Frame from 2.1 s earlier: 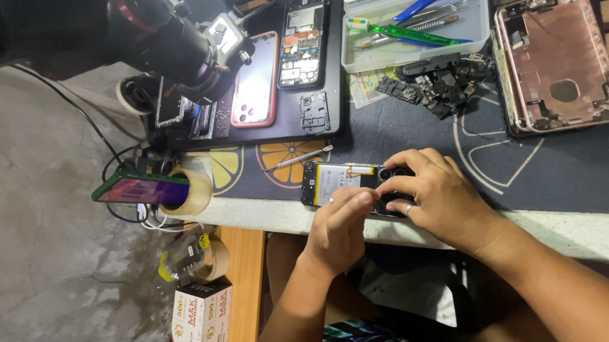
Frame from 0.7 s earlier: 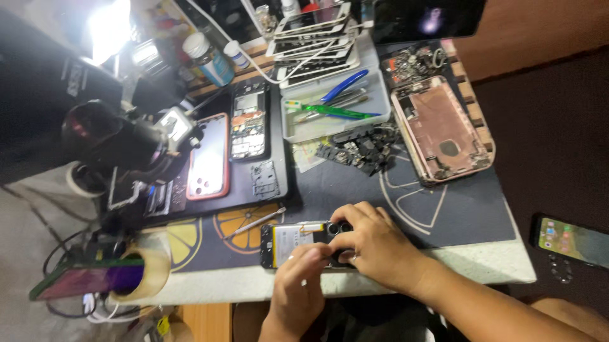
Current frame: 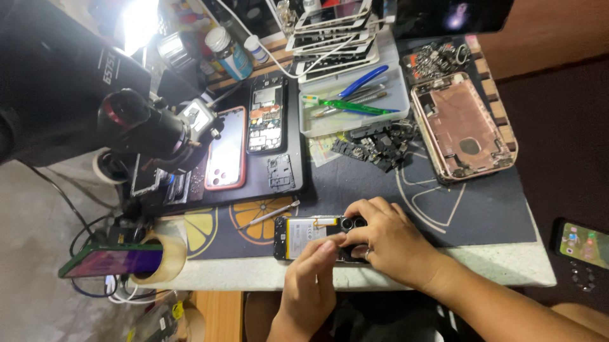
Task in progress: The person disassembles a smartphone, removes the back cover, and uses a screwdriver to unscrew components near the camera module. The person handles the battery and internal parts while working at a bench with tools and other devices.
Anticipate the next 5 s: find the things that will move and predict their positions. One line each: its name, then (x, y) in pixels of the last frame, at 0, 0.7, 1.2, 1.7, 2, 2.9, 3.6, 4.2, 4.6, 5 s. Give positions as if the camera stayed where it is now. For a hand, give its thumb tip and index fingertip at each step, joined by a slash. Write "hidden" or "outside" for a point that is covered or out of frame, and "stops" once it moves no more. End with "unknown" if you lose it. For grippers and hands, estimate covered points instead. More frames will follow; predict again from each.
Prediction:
silver precision screwdriver with red cap: hidden (335, 255) (332, 258) (328, 256) (328, 256) (296, 251) (227, 259) stops
left hand: (336, 253)/(324, 244) (344, 254)/(325, 243) (345, 260)/(329, 248) (335, 256)/(320, 242) (335, 257)/(316, 244) (306, 248)/(265, 245) (242, 254)/(188, 268) stops
right hand: (354, 257)/(341, 245) (353, 261)/(342, 247) (352, 260)/(341, 247) (353, 260)/(342, 248) (351, 259)/(341, 248) (329, 255)/(330, 244) (287, 231)/(285, 229) (285, 234)/(285, 237) stops

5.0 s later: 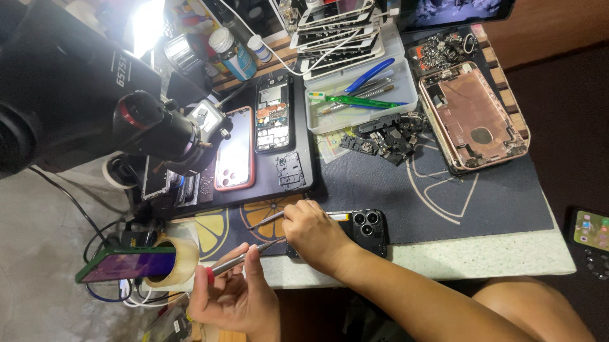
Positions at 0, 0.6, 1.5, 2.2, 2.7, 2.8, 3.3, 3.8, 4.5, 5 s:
silver precision screwdriver with red cap: (241, 258) (242, 257) (321, 259) (326, 259) (333, 258) (335, 258) (342, 257) stops
left hand: (252, 252)/(201, 268) (254, 251)/(203, 269) (330, 258)/(301, 256) (335, 257)/(314, 257) (344, 263)/(336, 260) (347, 265)/(345, 264) (352, 259)/(332, 253) (351, 260)/(340, 253) (348, 262)/(327, 257) (346, 261)/(324, 257)
right hand: (294, 229)/(294, 231) (304, 218)/(288, 215) (379, 262)/(358, 224) (381, 261)/(360, 225) (361, 262)/(349, 245) (357, 261)/(346, 249) (352, 265)/(351, 251) stops

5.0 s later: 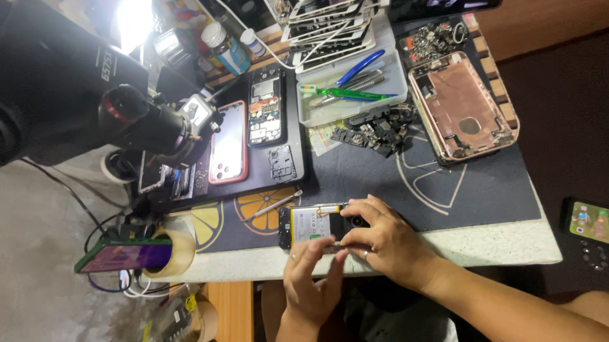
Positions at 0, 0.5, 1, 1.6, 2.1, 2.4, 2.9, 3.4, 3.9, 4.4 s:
silver precision screwdriver with red cap: (332, 248) (325, 252) (321, 248) (316, 247) (319, 249) (319, 248) (243, 238) stops
left hand: (339, 251)/(315, 246) (335, 253)/(303, 252) (327, 252)/(299, 246) (331, 244)/(301, 243) (333, 246)/(304, 244) (330, 248)/(299, 244) (233, 236)/(206, 237) (232, 235)/(211, 234) stops
right hand: (349, 254)/(347, 244) (349, 253)/(348, 243) (353, 251)/(348, 237) (354, 250)/(349, 235) (354, 250)/(349, 235) (349, 251)/(347, 239) (320, 226)/(320, 218) (281, 217)/(281, 214) (286, 214)/(286, 215) (286, 216)/(289, 219)

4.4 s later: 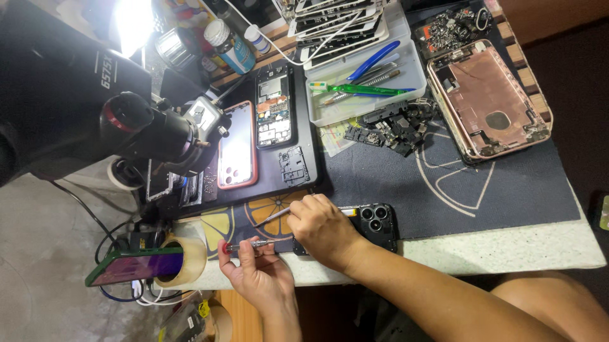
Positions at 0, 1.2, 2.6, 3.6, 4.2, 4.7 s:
silver precision screwdriver with red cap: (256, 244) (254, 253) (376, 249) (390, 250) (392, 252) (387, 249)
left hand: (242, 244)/(221, 241) (241, 250)/(215, 246) (376, 250)/(363, 244) (392, 247)/(379, 242) (395, 251)/(386, 242) (394, 249)/(377, 238)
right hand: (298, 226)/(301, 228) (326, 225)/(330, 217) (397, 252)/(391, 227) (397, 245)/(391, 238) stops

